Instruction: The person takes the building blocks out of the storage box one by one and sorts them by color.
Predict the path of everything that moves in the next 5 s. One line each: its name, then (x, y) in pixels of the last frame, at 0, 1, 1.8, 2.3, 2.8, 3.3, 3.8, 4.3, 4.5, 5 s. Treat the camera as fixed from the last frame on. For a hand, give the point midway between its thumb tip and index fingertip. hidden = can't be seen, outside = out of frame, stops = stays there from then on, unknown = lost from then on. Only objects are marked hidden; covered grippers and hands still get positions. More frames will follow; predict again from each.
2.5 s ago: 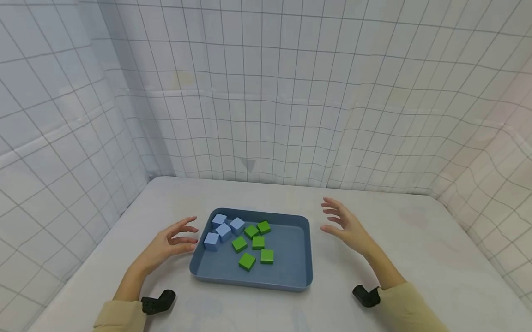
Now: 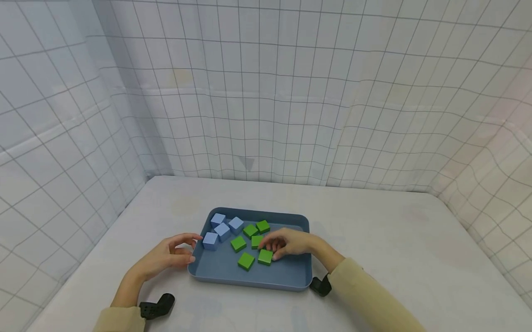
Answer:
green block: (265, 256) (265, 257) (288, 223) (311, 214) (324, 215) (326, 220) stops
right hand: (256, 254) (258, 254) (283, 224) (306, 217) (318, 216) (320, 221) (319, 222) (319, 223) (319, 223) (316, 214)

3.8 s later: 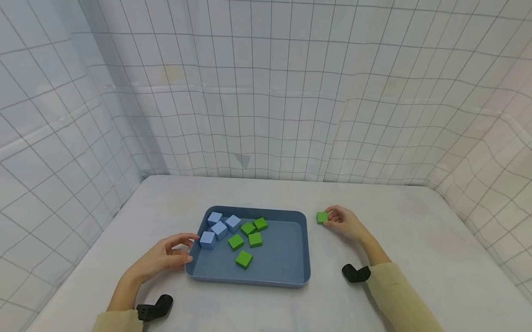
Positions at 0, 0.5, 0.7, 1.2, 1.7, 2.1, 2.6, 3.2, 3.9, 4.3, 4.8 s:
right hand: (316, 218) (317, 219) (316, 219) (314, 210) (293, 209) (273, 218) (256, 231) (242, 248) (236, 256) stops

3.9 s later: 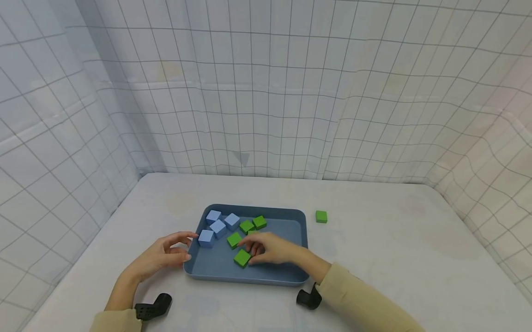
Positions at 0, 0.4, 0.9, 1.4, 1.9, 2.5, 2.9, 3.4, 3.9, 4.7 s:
green block: (242, 258) (241, 258) (242, 258) (245, 252) (263, 236) (289, 220) (315, 213) (332, 213) (336, 214) (335, 217)
right hand: (235, 254) (235, 256) (236, 257) (239, 251) (257, 236) (284, 222) (309, 216) (326, 214) (331, 216) (329, 218)

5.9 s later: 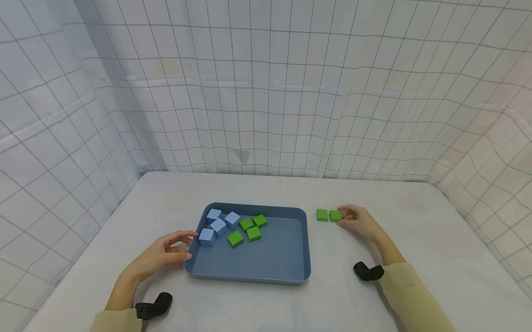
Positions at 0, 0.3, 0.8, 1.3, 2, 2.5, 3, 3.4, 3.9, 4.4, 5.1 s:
right hand: (329, 216) (331, 209) (315, 204) (286, 211) (262, 223) (252, 231) (249, 233) (248, 233) (248, 235) (249, 234) (255, 227)

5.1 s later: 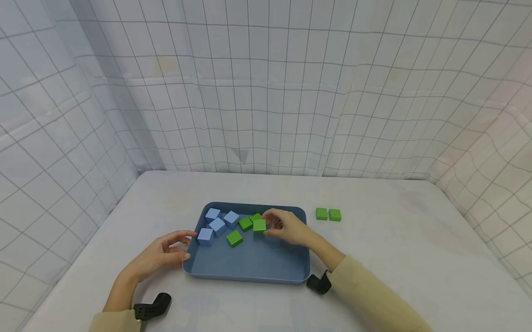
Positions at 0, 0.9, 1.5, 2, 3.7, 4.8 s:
green block: (259, 226) (298, 208) (329, 207) (344, 209) (349, 215) hidden
right hand: (254, 226) (294, 211) (323, 208) (340, 210) (343, 216) (306, 200)

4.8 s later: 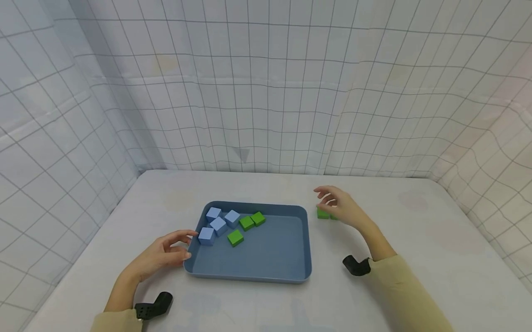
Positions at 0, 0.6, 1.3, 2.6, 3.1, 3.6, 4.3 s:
right hand: (307, 199) (275, 193) (260, 193) (248, 217) (249, 221) (246, 227) (249, 228)

